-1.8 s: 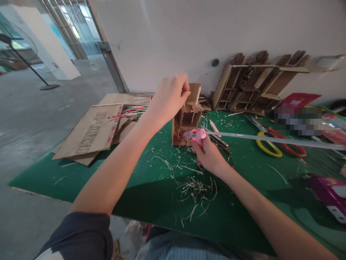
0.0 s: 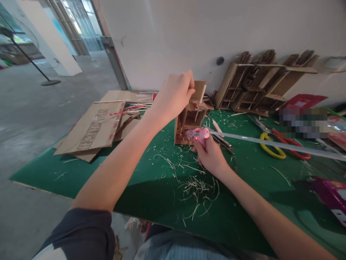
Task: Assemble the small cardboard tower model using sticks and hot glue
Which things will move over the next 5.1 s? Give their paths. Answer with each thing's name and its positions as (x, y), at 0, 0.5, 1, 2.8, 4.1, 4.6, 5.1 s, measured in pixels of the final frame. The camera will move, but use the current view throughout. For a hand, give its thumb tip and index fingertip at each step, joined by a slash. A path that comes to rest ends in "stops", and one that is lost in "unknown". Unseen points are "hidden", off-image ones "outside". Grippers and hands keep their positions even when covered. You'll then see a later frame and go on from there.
pink hot glue gun: (201, 135) (200, 137) (186, 138) (251, 126) (253, 128) stops
right hand: (194, 141)/(195, 139) (194, 144)/(194, 142) (186, 145)/(185, 134) (251, 134)/(257, 145) (180, 143)/(180, 138) (181, 142)/(180, 140) (183, 138)/(181, 138)

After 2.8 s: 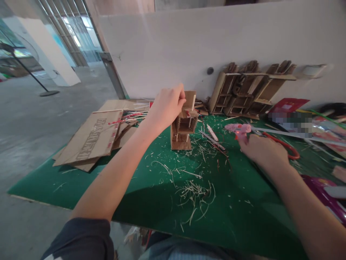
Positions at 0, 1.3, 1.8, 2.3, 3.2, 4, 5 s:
right hand: (241, 138)/(248, 148) (176, 149)/(176, 144) (177, 148)/(176, 146) (179, 144)/(177, 144) (177, 148)/(179, 143) (175, 150)/(176, 146) (180, 151)/(177, 143)

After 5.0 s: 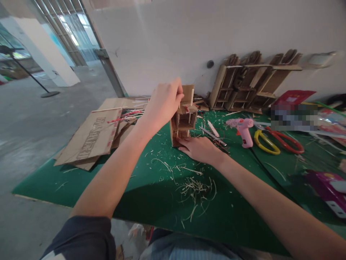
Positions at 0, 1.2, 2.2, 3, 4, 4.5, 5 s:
right hand: (180, 148)/(177, 140) (177, 144)/(172, 139) (177, 146)/(173, 144) (177, 147)/(177, 144) (185, 147)/(185, 142) (236, 121)/(251, 119) (242, 124)/(247, 125)

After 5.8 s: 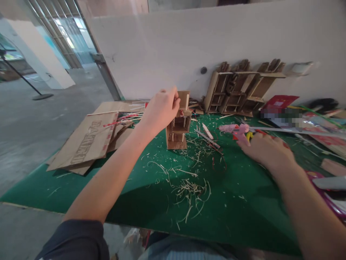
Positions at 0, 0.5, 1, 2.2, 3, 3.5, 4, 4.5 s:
pink hot glue gun: (238, 131) (258, 117) (209, 139) (190, 140) (170, 151) stops
right hand: (237, 138)/(252, 140) (248, 124)/(250, 127) (207, 148)/(210, 150) (186, 148)/(187, 139) (185, 160)/(177, 149) (183, 157)/(176, 148) stops

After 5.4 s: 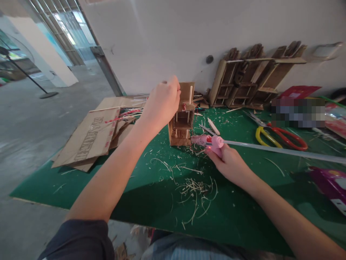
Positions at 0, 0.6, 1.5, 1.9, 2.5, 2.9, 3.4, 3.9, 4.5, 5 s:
pink hot glue gun: (212, 143) (209, 139) (209, 138) (209, 138) (209, 139) (209, 138) (211, 138) (207, 141) (201, 141) (210, 138)
right hand: (207, 149)/(208, 150) (205, 147)/(204, 141) (204, 146)/(204, 139) (204, 147)/(204, 141) (204, 146)/(203, 141) (204, 146)/(204, 142) (205, 145)/(205, 143) (203, 147)/(203, 147) (200, 148)/(199, 145) (203, 145)/(208, 148)

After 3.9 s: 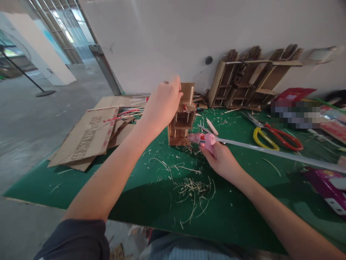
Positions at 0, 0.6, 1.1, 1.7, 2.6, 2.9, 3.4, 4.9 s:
pink hot glue gun: (206, 141) (200, 141) (208, 138) (209, 134) stops
right hand: (201, 147)/(202, 147) (199, 148)/(198, 145) (202, 145)/(207, 148) (203, 138)/(210, 143) (203, 138)/(210, 145) (204, 137)/(208, 146) (204, 136)/(206, 144) (204, 141)/(210, 146)

